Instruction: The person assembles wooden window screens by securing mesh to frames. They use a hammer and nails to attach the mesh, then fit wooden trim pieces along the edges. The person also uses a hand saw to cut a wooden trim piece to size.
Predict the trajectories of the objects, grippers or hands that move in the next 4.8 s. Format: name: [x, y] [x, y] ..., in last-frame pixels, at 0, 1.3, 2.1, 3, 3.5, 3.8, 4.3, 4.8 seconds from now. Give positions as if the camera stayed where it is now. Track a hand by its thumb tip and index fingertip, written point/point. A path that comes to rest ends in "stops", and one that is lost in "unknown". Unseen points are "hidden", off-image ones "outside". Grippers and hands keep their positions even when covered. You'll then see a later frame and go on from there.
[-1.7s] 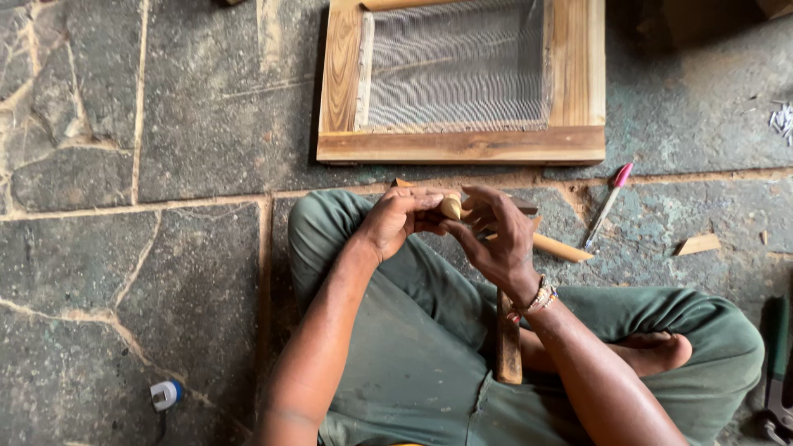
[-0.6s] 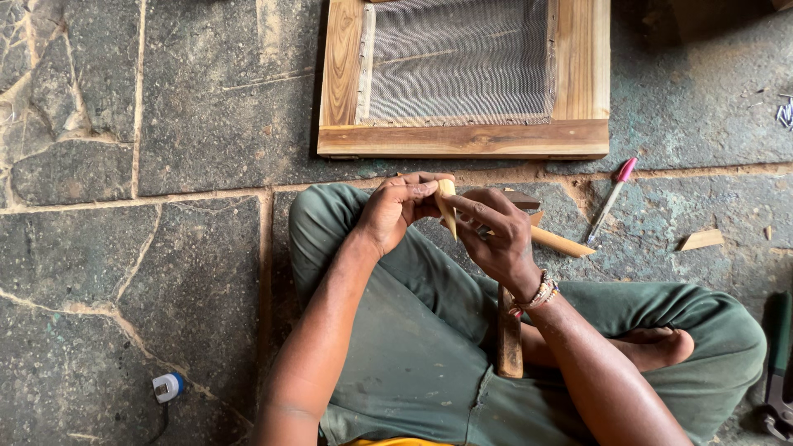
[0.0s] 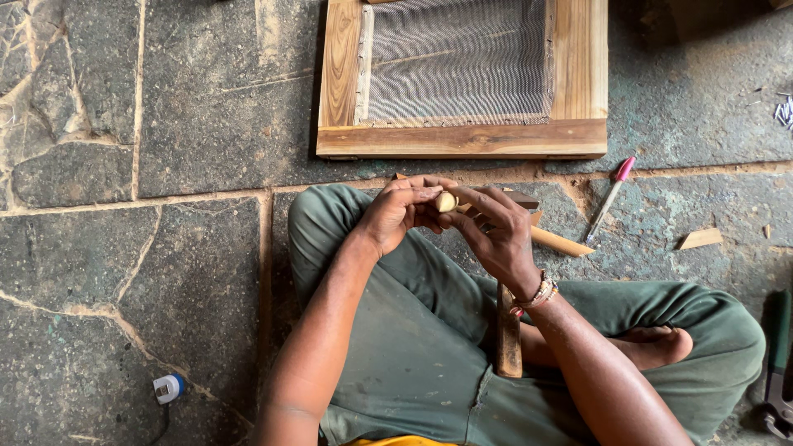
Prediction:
cone-shaped wood shaving: [446, 202] [449, 157] [445, 160] [498, 190] [477, 175] [484, 196] [478, 200] [475, 198]
left hand: [431, 186]/[450, 186] [435, 157]/[448, 159] [432, 162]/[446, 163] [481, 188]/[492, 186] [467, 186]/[481, 181] [470, 202]/[483, 189] [463, 212]/[472, 205] [461, 226]/[471, 199]
right hand: [446, 216]/[452, 184] [428, 238]/[470, 137] [446, 236]/[487, 148] [470, 237]/[513, 147] [466, 263]/[510, 161] [479, 245]/[515, 153] [473, 223]/[468, 173] [475, 201]/[463, 185]

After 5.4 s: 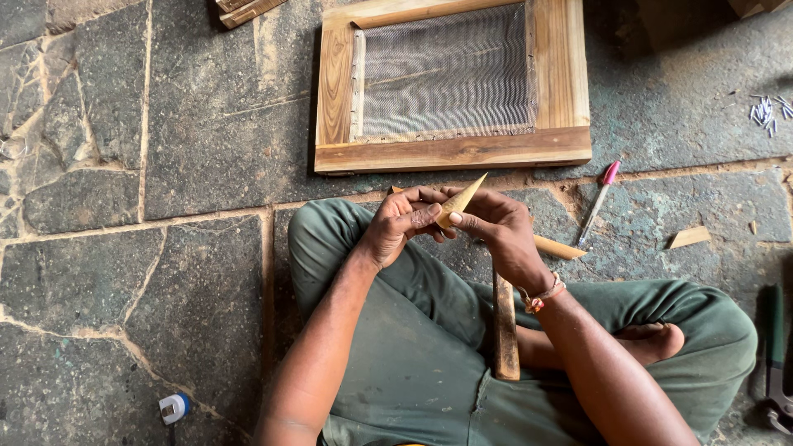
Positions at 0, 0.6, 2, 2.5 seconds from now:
cone-shaped wood shaving: [458, 203] [456, 214] [444, 229] [444, 238]
left hand: [434, 208]/[448, 201] [444, 234]/[441, 210] stops
right hand: [456, 217]/[452, 195] [457, 223]/[454, 203] [474, 219]/[467, 209] [470, 223]/[458, 221]

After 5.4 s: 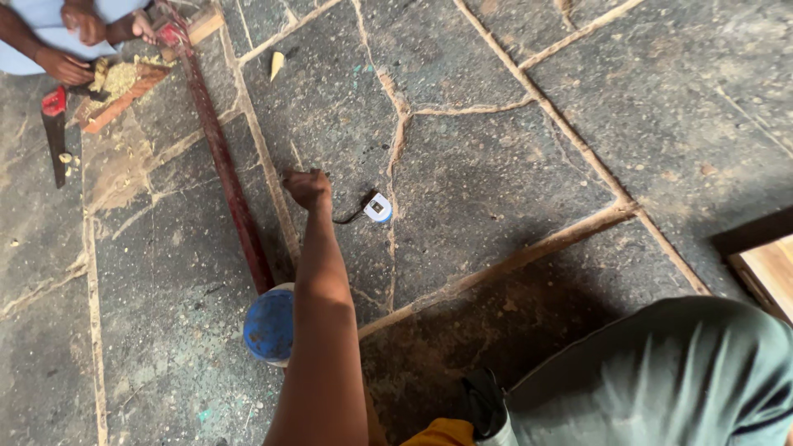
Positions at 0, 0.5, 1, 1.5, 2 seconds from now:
long mitred wooden trim strip: outside outside outside outside [761, 401]
left hand: [313, 164]/[286, 168] [325, 135]/[295, 134] [457, 96]/[456, 84] [710, 390]/[727, 398] [734, 359]/[731, 366]

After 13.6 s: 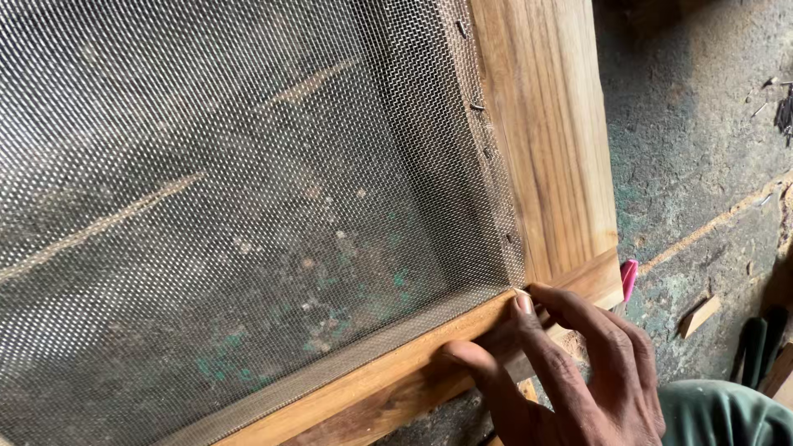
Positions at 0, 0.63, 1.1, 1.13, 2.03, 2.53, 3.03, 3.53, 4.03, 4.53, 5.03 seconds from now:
long mitred wooden trim strip: [353, 383] [358, 380] [298, 393] [295, 396] [253, 419] [298, 395] [307, 394] [304, 392] [305, 372] [299, 358] [301, 367]
small metal nail: hidden hidden hidden hidden hidden hidden [693, 72] [770, 121] [498, 243] [463, 244] [467, 245]
right hand: [461, 362]/[515, 312] [464, 361]/[515, 314] [445, 330]/[499, 294] [444, 330]/[498, 292] [444, 289]/[454, 270] [669, 121]/[650, 116] [692, 65]/[682, 67] outside/[791, 102] [522, 245]/[513, 239] [514, 353]/[527, 330] outside/[540, 423]

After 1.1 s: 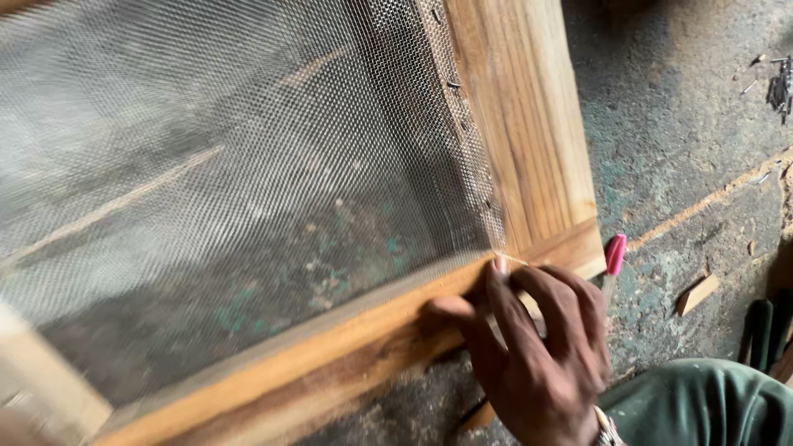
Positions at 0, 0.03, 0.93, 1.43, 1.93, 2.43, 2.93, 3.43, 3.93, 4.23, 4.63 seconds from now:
wooden-handled hammer: hidden hidden outside outside outside outside outside outside outside [622, 386] [571, 376]
long mitred wooden trim strip: [304, 351] [301, 353] [262, 361] [301, 344] [308, 343] [306, 342] [308, 327] [304, 318] [306, 325] [304, 316] [297, 316]
small metal nail: hidden hidden hidden hidden [697, 56] [765, 99] [486, 217] [454, 220] [457, 219] [452, 229] hidden
right hand: [439, 301]/[488, 265] [438, 300]/[487, 263] [439, 263]/[447, 245] [665, 104]/[646, 99] [695, 49]/[686, 51] outside/[787, 80] [509, 219]/[501, 214] [508, 327]/[522, 306] outside/[537, 398] [563, 437]/[592, 358] [543, 428]/[579, 367]

